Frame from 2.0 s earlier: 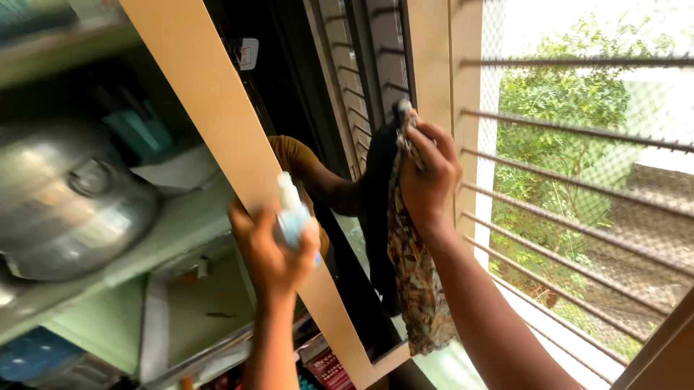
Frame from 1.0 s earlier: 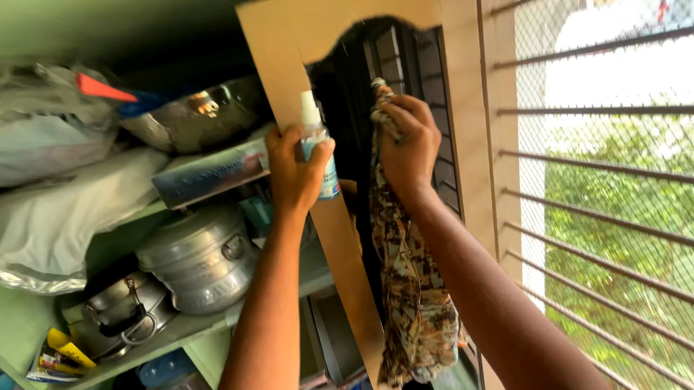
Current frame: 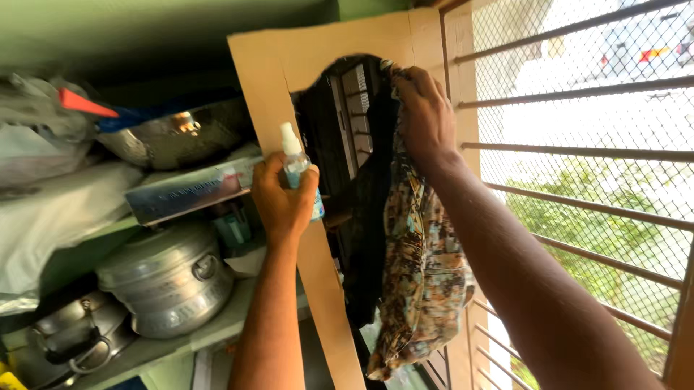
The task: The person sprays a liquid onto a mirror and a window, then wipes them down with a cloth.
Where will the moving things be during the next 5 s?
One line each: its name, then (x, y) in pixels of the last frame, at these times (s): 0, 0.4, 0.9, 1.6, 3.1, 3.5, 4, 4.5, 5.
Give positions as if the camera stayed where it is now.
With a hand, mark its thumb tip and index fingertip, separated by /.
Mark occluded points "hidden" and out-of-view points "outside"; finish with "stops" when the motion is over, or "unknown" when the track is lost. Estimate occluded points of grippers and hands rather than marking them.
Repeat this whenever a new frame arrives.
patterned cloth: (421, 238) (442, 237) (438, 259) (376, 213) (447, 231) (442, 293) (442, 326) (446, 251) (443, 234)
wood-framed dark glass window shutter: (363, 222) (368, 220) (366, 220) (373, 208) (370, 204) (374, 209) stops
right hand: (410, 103)/(396, 78) (418, 120)/(406, 96) (422, 149)/(408, 126) (315, 75)/(285, 56) (454, 100)/(438, 66) (423, 201)/(411, 183) (423, 234)/(413, 225) (432, 136)/(417, 111) (431, 105)/(424, 79)

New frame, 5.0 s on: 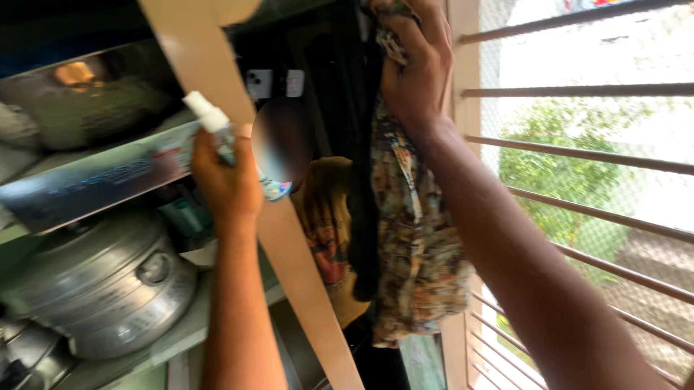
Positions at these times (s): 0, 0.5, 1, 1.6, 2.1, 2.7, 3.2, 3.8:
small spray bottle with blue liquid: (236, 148) (236, 143) (239, 142) (242, 132) (268, 121) (310, 113) (445, 40) (443, 46)
patterned cloth: (418, 200) (392, 205) (371, 239) (373, 261) (346, 278) (361, 278) (316, 240) (301, 240)
wood-framed dark glass window shutter: (342, 173) (339, 169) (349, 173) (363, 168) (359, 163) (356, 164) (348, 184) (347, 192)
left hand: (248, 128)/(235, 120) (245, 124)/(236, 119) (247, 121)/(236, 119) (256, 108)/(241, 104) (280, 112)/(248, 85) (325, 173)/(267, 114) (223, 111)/(229, 86) (236, 119)/(223, 74)
right hand: (401, 46)/(393, 8) (332, 25)/outside (264, 96)/(246, 80) (277, 175)/(287, 107) (266, 158)/(280, 116) (301, 143)/(307, 102) (423, 52)/(442, 28) (412, 52)/(458, 18)

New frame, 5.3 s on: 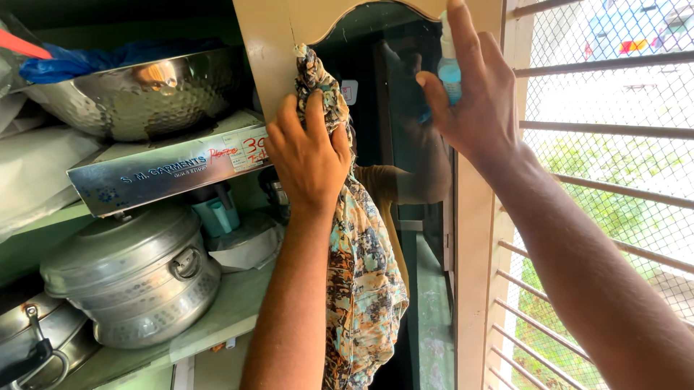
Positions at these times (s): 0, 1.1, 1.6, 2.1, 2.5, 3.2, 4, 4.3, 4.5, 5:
small spray bottle with blue liquid: (450, 65) (526, 171) (493, 139) (494, 82) (496, 32) (493, 26) (504, 35) (508, 24) stops
patterned cloth: (358, 238) (364, 263) (358, 258) (355, 236) (353, 235) (411, 250) (364, 240) (391, 216) (409, 205) (449, 219)
wood-framed dark glass window shutter: (385, 195) (403, 191) (391, 193) (389, 189) (387, 186) (395, 184) stops
left hand: (341, 122)/(315, 91) (341, 126)/(309, 100) (340, 121)/(318, 99) (335, 114)/(321, 95) (335, 124)/(322, 98) (436, 100)/(433, 77) (331, 121)/(330, 78) (370, 45)/outside (406, 40)/outside (462, 66)/(469, 22)
right hand: (422, 77)/(462, 9) (511, 164)/(533, 144) (486, 133)/(502, 116) unknown

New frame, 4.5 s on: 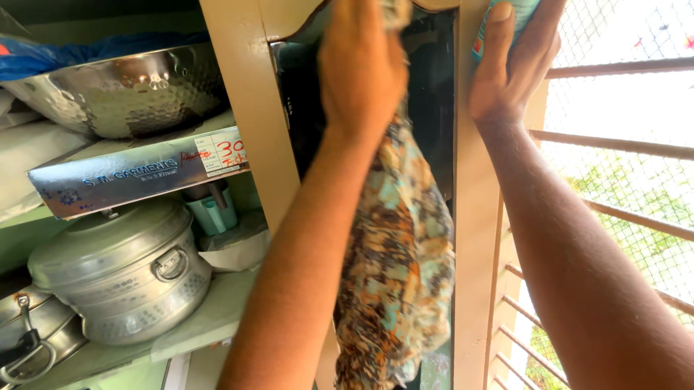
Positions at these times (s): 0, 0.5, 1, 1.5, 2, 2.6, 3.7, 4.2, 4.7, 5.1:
small spray bottle with blue liquid: (512, 15) (515, 12) (498, 14) outside outside outside outside outside outside outside
patterned cloth: (393, 222) (436, 240) (398, 268) (318, 256) (301, 199) (331, 173) (366, 209) (385, 211) (321, 221) (321, 235)
wood-framed dark glass window shutter: (380, 190) (379, 195) (373, 199) (365, 201) (356, 186) (363, 180) (363, 185) (367, 188) (366, 193) (365, 197)
left hand: (391, 33)/outside (456, 63)/(462, 11) (408, 111)/(419, 88) (285, 108)/(284, 77) (229, 16)/outside outside (387, 28)/outside (412, 32)/outside (300, 39)/outside (291, 69)/(269, 29)
right hand: (500, 15)/outside (503, 14)/outside (489, 11)/outside (471, 23)/outside (463, 4)/outside outside outside (486, 5)/outside (468, 14)/outside (464, 22)/outside

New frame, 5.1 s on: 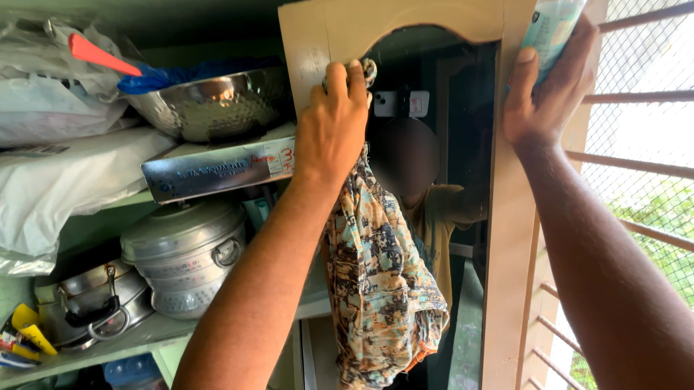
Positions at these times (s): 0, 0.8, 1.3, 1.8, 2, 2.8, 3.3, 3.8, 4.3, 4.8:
small spray bottle with blue liquid: (551, 28) (534, 46) (533, 47) (531, 53) (529, 51) (539, 72) (539, 76) (538, 80) (540, 60) (532, 72)
patterned cloth: (380, 244) (396, 311) (399, 262) (401, 261) (427, 246) (449, 313) (430, 251) (430, 246) (430, 241) (357, 258)
wood-framed dark glass window shutter: (423, 211) (419, 216) (413, 216) (415, 216) (407, 209) (423, 208) (422, 207) (422, 207) (426, 211) (415, 213)
left hand: (365, 97)/(351, 64) (387, 193)/(366, 167) (410, 112)/(405, 92) (413, 116)/(414, 95) (446, 81)/(448, 57) (487, 178)/(489, 162) (435, 94)/(432, 80) unknown
right hand: (529, 57)/(560, 20) (514, 61)/(544, 33) (512, 64)/(543, 34) (512, 69)/(545, 39) (516, 64)/(569, 28) (534, 63)/(558, 45) unknown

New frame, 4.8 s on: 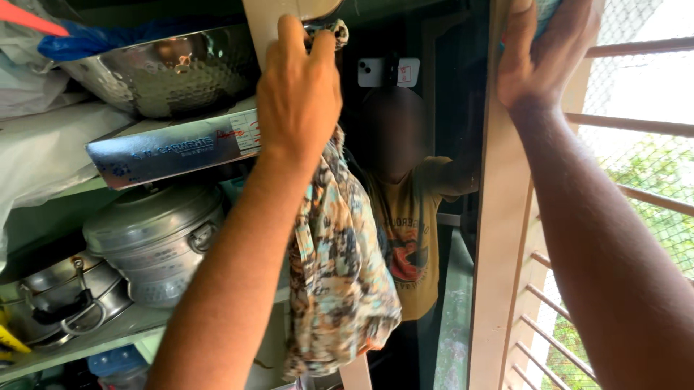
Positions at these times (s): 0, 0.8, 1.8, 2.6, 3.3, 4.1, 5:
small spray bottle with blue liquid: (540, 13) (546, 16) outside (581, 123) outside outside outside
patterned cloth: (338, 227) (350, 272) (328, 189) (349, 253) (479, 342) hidden outside
wood-framed dark glass window shutter: (401, 179) (398, 181) (385, 170) (405, 213) (478, 238) hidden (563, 257)
left hand: (329, 57)/(324, 43) (343, 122)/(332, 109) outside outside outside unknown
right hand: (524, 7)/outside (532, 25)/outside outside (551, 148)/(592, 120) outside outside outside

